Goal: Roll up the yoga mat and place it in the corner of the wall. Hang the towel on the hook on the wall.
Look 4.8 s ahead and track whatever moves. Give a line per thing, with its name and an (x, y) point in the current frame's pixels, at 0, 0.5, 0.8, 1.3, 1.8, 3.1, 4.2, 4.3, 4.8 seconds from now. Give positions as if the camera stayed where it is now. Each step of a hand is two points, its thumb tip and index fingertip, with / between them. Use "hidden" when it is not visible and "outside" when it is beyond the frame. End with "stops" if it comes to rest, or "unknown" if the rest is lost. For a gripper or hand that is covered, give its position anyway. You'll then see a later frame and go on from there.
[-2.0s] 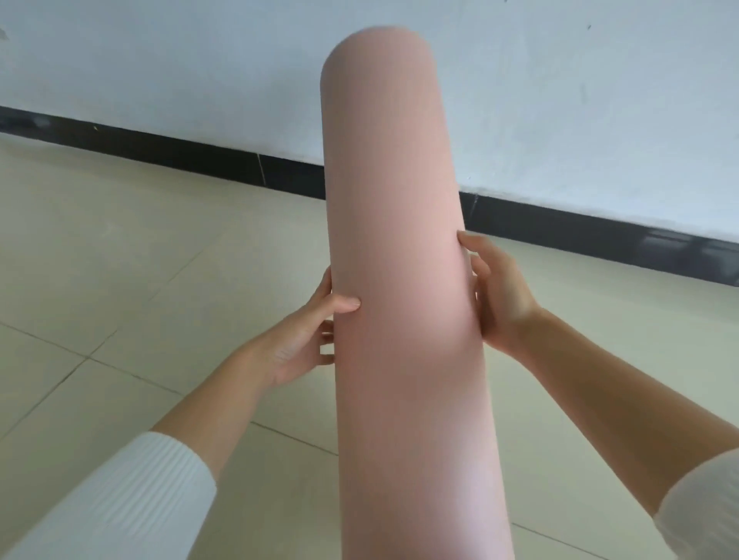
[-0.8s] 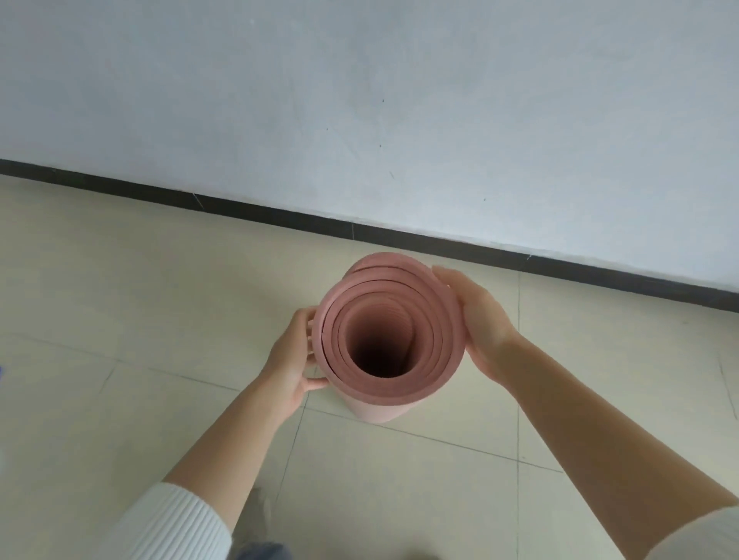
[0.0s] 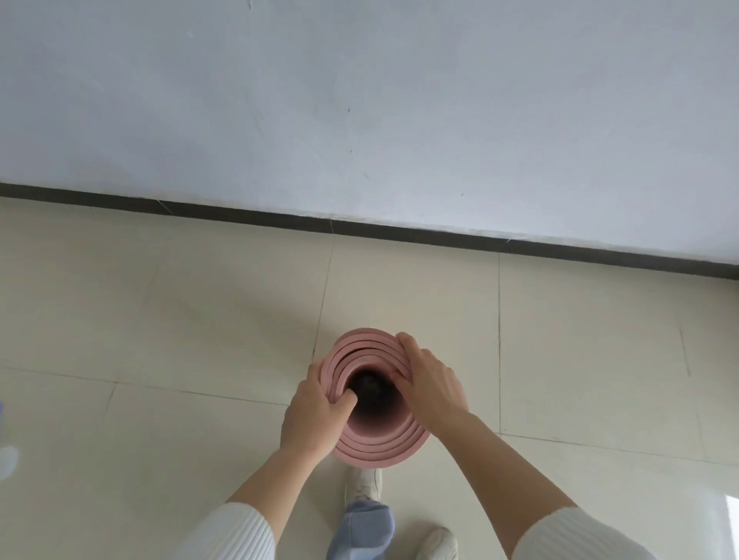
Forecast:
pink rolled yoga mat: (374, 398) (636, 443) outside outside outside outside hidden hidden hidden
left hand: (351, 389)/(331, 361) (610, 430)/(584, 365) outside outside outside outside outside outside outside
right hand: (398, 367)/(398, 336) (691, 440)/(692, 401) outside outside outside outside outside outside (228, 447)/(148, 383)

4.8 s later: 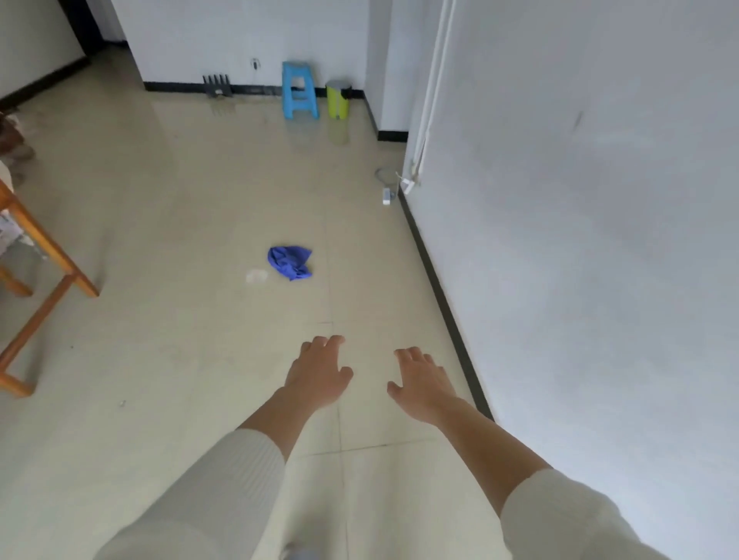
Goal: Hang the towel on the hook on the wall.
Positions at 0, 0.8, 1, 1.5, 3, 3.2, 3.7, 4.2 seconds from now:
blue towel: (290, 262) (290, 262) (290, 262) (290, 262) (288, 154) (291, 137) (339, 88) (320, 148)
left hand: (346, 364)/(343, 334) (252, 184)/(253, 174) (255, 174)/(256, 169) (258, 200)/(258, 200) (276, 140)/(274, 142) (286, 115)/(282, 111) (342, 35)/(341, 42) (337, 63)/(340, 81)
right hand: (389, 380)/(397, 352) (279, 189)/(286, 180) (282, 179)/(287, 174) (285, 202)/(289, 203) (293, 147)/(295, 147) (300, 134)/(303, 131) (331, 83)/(340, 81) (297, 141)/(311, 151)

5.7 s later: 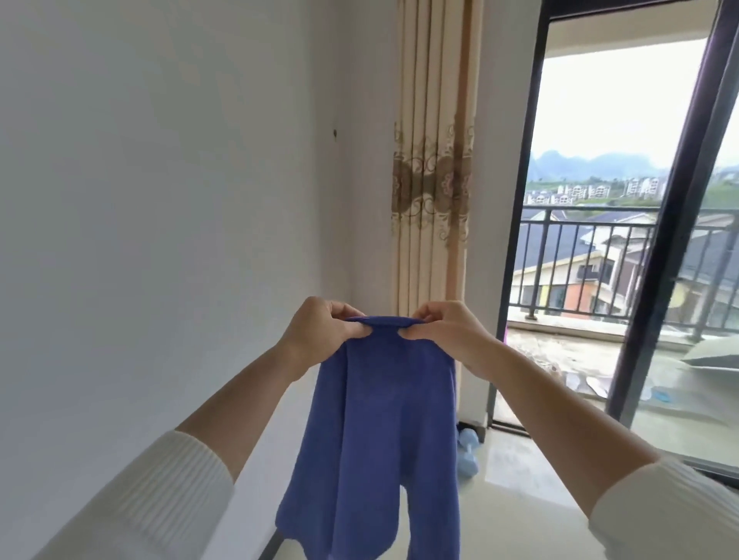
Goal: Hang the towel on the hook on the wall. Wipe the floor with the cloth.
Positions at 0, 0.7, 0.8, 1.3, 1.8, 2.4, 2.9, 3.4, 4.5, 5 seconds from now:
blue towel: (379, 433) (384, 268) (376, 254) (354, 207) (352, 180) (346, 176) (349, 184) (357, 188) hidden hidden
left hand: (368, 330)/(370, 327) (370, 217)/(373, 217) (364, 204)/(367, 204) (342, 176)/(353, 168) (324, 155)/(332, 151) (333, 148)/(335, 149) (332, 170)/(331, 155) (281, 204)/(275, 183) unknown
right hand: (400, 333)/(410, 332) (397, 213)/(393, 210) (390, 202)/(387, 198) (370, 168)/(358, 166) (364, 152)/(356, 147) (345, 152)/(339, 146) (347, 163)/(344, 152) (297, 196)/(291, 185) unknown

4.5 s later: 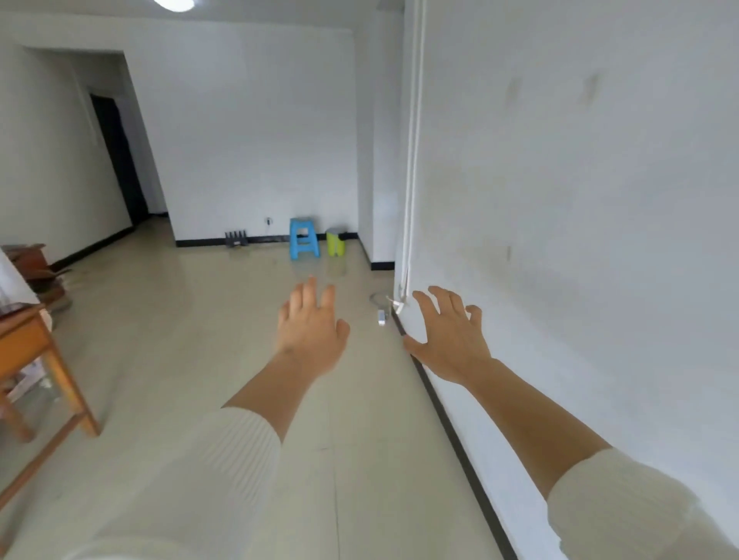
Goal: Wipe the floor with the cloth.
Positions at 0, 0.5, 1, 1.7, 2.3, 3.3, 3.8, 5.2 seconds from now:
left hand: (340, 316)/(327, 280) (260, 246)/(250, 232) (272, 210)/(266, 200) (264, 187)/(259, 180) (278, 182)/(272, 178) (293, 184)/(291, 184) (295, 197)/(294, 198) (294, 217)/(291, 217)
right hand: (405, 333)/(415, 292) (301, 262)/(305, 243) (295, 220)/(296, 206) (280, 192)/(283, 183) (290, 186)/(292, 179) (301, 186)/(303, 184) (304, 196)/(305, 195) (299, 213)/(300, 211)

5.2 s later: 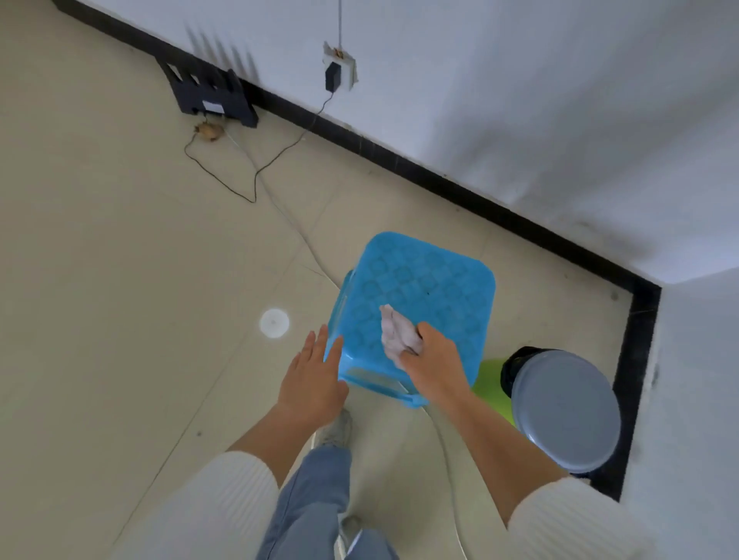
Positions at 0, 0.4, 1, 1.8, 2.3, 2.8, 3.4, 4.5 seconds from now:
small grey cloth: (398, 335) outside hidden hidden hidden hidden hidden hidden
left hand: (344, 373)/(338, 326) outside unknown
right hand: (406, 349)/(418, 353) outside unknown

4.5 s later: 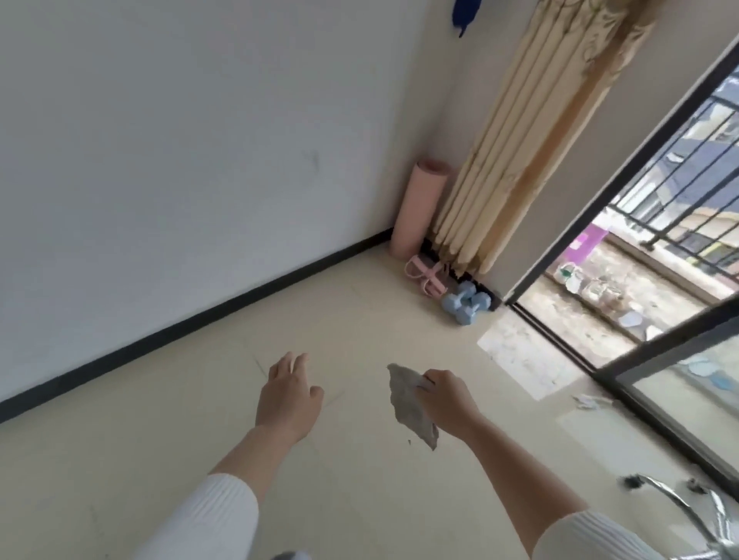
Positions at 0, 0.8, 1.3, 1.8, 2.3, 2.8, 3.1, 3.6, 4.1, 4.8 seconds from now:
small grey cloth: (410, 404) (351, 360) (313, 365) (316, 360) (302, 323) (298, 339) (297, 350) (305, 325) (335, 352) (331, 369)
left hand: (312, 381)/(303, 351) (311, 392)/(300, 381) (291, 390)/(283, 379) (284, 376)/(269, 371) (282, 376)/(267, 371) (282, 376)/(267, 371) (282, 376)/(267, 371) (282, 376)/(267, 370) (282, 376)/(267, 371) (292, 405)/(270, 402)
right hand: (424, 389)/(428, 402) (358, 358)/(357, 366) (324, 360)/(323, 364) (312, 366)/(307, 354) (296, 326)/(293, 317) (294, 345)/(286, 337) (296, 355)/(287, 350) (304, 328)/(299, 320) (332, 353)/(328, 345) (332, 369)/(325, 361)

